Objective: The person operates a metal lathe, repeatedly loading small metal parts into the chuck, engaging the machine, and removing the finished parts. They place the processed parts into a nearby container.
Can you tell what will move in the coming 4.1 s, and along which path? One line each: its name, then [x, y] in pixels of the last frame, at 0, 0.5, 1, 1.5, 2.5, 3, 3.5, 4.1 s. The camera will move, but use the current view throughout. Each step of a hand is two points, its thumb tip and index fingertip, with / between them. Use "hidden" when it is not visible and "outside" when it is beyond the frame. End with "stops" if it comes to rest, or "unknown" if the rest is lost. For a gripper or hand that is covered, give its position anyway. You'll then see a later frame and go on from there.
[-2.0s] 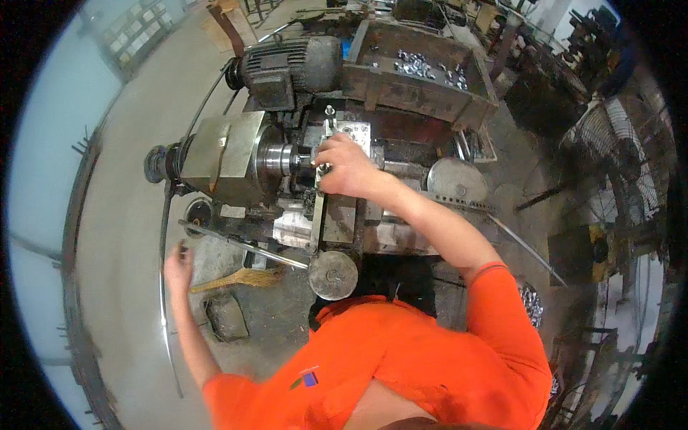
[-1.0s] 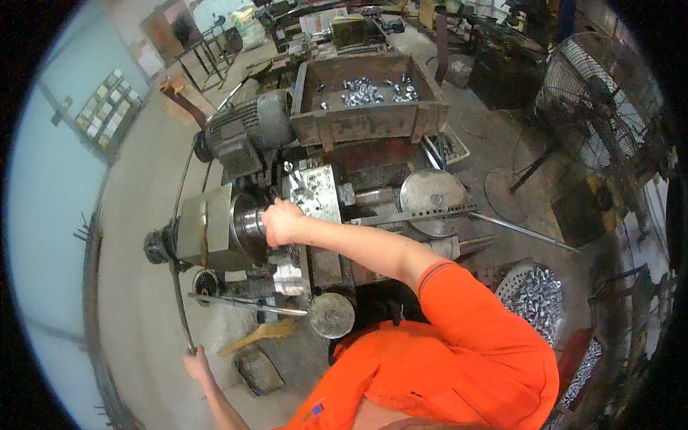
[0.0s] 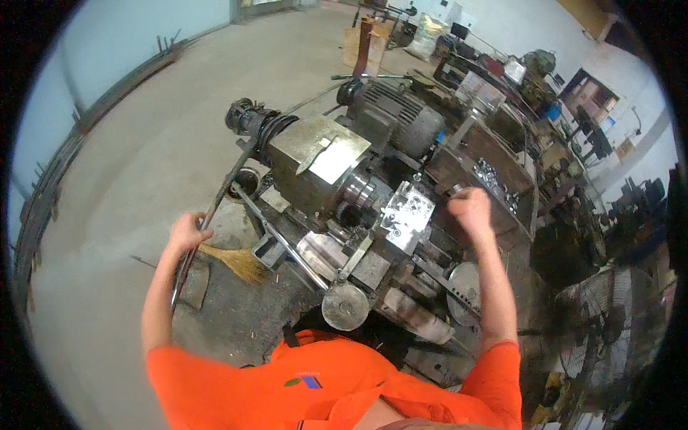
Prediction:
long curved steel clamping lever: [213, 207] [227, 172] [220, 170] [219, 172] [216, 171] [224, 191] [218, 210] [209, 194]
small shiny metal part: hidden hidden hidden hidden [441, 405] [451, 310] [368, 202] hidden
left hand: [210, 233]/[203, 224] [208, 210]/[205, 212] [200, 202]/[203, 203] [199, 202]/[201, 201] [192, 199]/[197, 197] [207, 223]/[203, 220] [196, 264]/[186, 262] [169, 246]/[162, 245]
right hand: [454, 202]/[453, 198] [486, 254]/[498, 237] [452, 399]/[452, 398] [436, 400]/[439, 399] [442, 406]/[445, 403] [469, 333]/[456, 320] [376, 209]/[380, 205] [369, 204]/[377, 207]

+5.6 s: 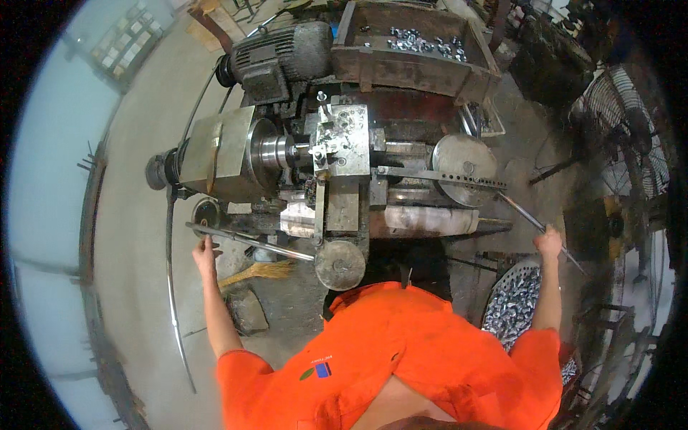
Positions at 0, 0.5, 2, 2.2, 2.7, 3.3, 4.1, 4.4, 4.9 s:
long curved steel clamping lever: [169, 258] [169, 258] [169, 258] [169, 258] [169, 258] [169, 258] [168, 274] [175, 284] [182, 289]
steel feed lever on large disc: [540, 227] [492, 256] [534, 236] stops
left hand: [209, 238]/[212, 239] [217, 226]/[213, 226] [265, 250]/[258, 255] [263, 263]/[257, 258] [269, 267]/[259, 262] [275, 296]/[275, 296] [168, 274]/[163, 271] [174, 292]/[180, 299] [182, 291]/[190, 304]
right hand: [538, 237]/[544, 231] [491, 283]/[492, 285] [522, 237]/[534, 226] [523, 233]/[534, 222] [446, 257]/[405, 262] [334, 356]/[297, 342] [311, 336]/[286, 323] [311, 160]/[305, 152] [302, 161]/[302, 155]

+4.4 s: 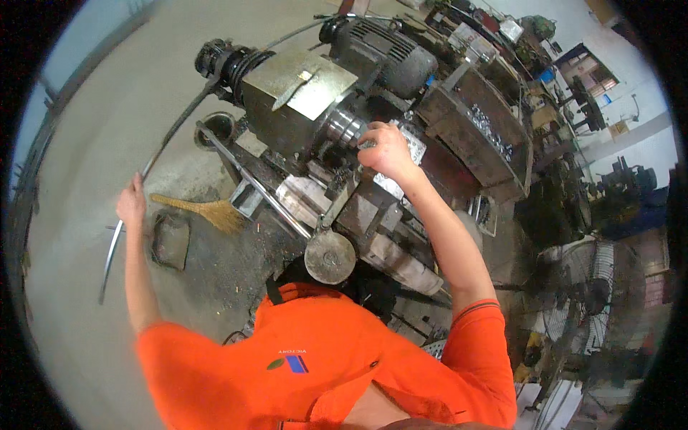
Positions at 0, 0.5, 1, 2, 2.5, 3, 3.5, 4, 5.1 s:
long curved steel clamping lever: [148, 169] [155, 179] [181, 156] [185, 132] [183, 127] [189, 130] [180, 129] [180, 159] [179, 162]
small shiny metal part: hidden hidden hidden hidden hidden hidden [453, 340] [425, 218] [350, 132]
left hand: [138, 176]/[135, 187] [148, 181]/[144, 199] [173, 188]/[165, 188] [169, 167]/[169, 168] [167, 157]/[170, 156] [173, 161]/[174, 163] [164, 162]/[168, 165] [174, 191]/[166, 189] [169, 210]/[158, 213]
right hand: [365, 156]/[363, 146] [354, 151]/[354, 145] [369, 143]/[374, 140] [493, 282]/[499, 269] [425, 356]/[428, 357] [424, 350]/[429, 352] [452, 353]/[452, 342] [441, 250]/[428, 230] [353, 135]/[357, 135]

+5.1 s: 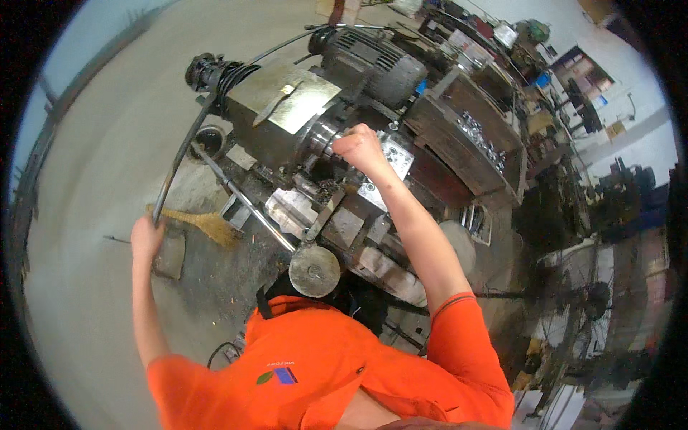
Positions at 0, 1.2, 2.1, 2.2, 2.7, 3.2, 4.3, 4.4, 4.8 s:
long curved steel clamping lever: [172, 175] [149, 163] stops
steel feed lever on large disc: [473, 343] [473, 343] [427, 337] [426, 336] [427, 338] [477, 327] [481, 342] stops
lathe carriage with steel tool block: [391, 167] [391, 167] [365, 166] [370, 167] [368, 167] [367, 169] [388, 170] stops
left hand: [163, 222]/[152, 225] [229, 216]/[225, 205] [217, 159]/[216, 165] [216, 161]/[213, 163] [217, 161]/[214, 166] [208, 158]/[212, 165] [214, 218]/[210, 210] [205, 200]/[203, 194] [139, 179]/[135, 183]
right hand: [340, 149]/[344, 149] [445, 271]/[447, 262] [412, 364]/[413, 364] [407, 363]/[407, 364] [412, 362]/[417, 358] [471, 331]/[485, 325] [455, 277]/[467, 260] [439, 245]/[449, 224] [345, 171]/[345, 159]

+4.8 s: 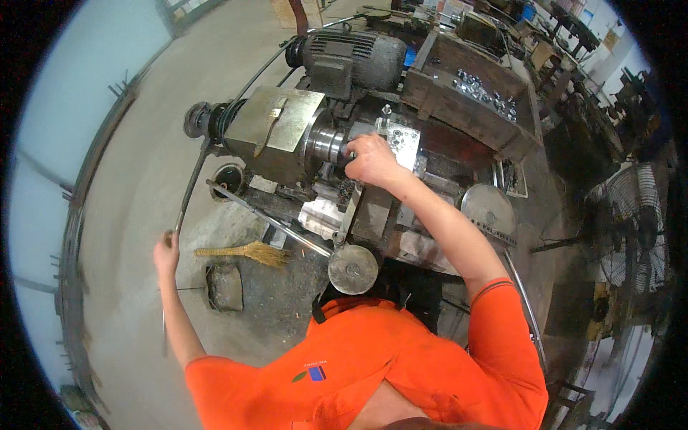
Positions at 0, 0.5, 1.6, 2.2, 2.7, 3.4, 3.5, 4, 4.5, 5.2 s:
long curved steel clamping lever: [181, 218] [175, 213] [206, 220] [206, 188] [206, 170] [195, 176] [193, 177] [193, 181] [205, 177] [205, 177]
small shiny metal part: [349, 152] hidden [357, 152] [487, 84] hidden hidden hidden hidden hidden hidden
small shiny metal part: hidden hidden hidden hidden hidden hidden hidden hidden [525, 313] [442, 205]
left hand: [175, 231]/[173, 235] [172, 224]/[173, 235] [212, 246]/[202, 250] [210, 231]/[204, 232] [207, 216]/[208, 212] [193, 210]/[199, 209] [193, 208]/[198, 207] [193, 211]/[192, 212] [204, 212]/[200, 209] [205, 228]/[202, 224]
right hand: [355, 167]/[351, 155] [348, 167]/[350, 162] [356, 163]/[360, 158] [467, 122]/[467, 98] [522, 227]/[522, 211] [494, 333]/[497, 332] [492, 331]/[497, 330] [483, 327]/[485, 329] [521, 328]/[518, 317] [457, 241]/[439, 221]

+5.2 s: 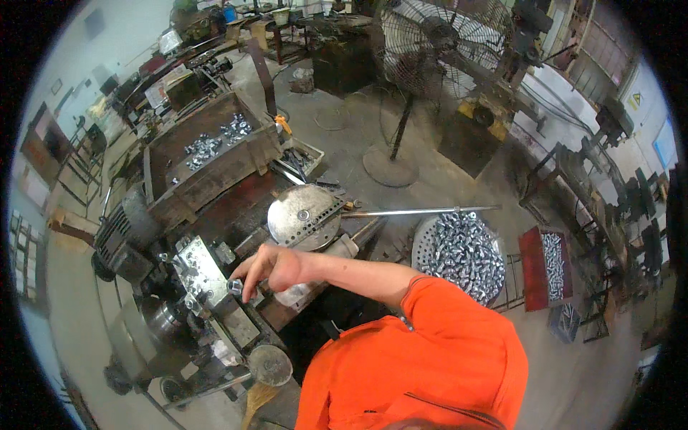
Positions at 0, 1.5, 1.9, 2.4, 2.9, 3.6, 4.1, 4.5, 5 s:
long curved steel clamping lever: [161, 410] outside outside outside outside stops
steel feed lever on large disc: [421, 211] [421, 211] [421, 211] [421, 211] [425, 206] [402, 238] [395, 254] [409, 218] [415, 195]
small shiny metal part: [235, 287] [183, 305] stops
left hand: outside outside outside outside [235, 398]/[228, 397] [183, 398]/[191, 400] [188, 391]/[191, 393] [190, 393]/[198, 399] [217, 399]/[215, 401]
right hand: [277, 287]/[247, 298] [185, 309]/[187, 302] [182, 309]/[185, 302] [265, 245]/[259, 241] [371, 216]/[367, 211] [421, 260]/[425, 255] [415, 281]/[414, 279] [424, 229]/[423, 214] [411, 202]/[409, 184]

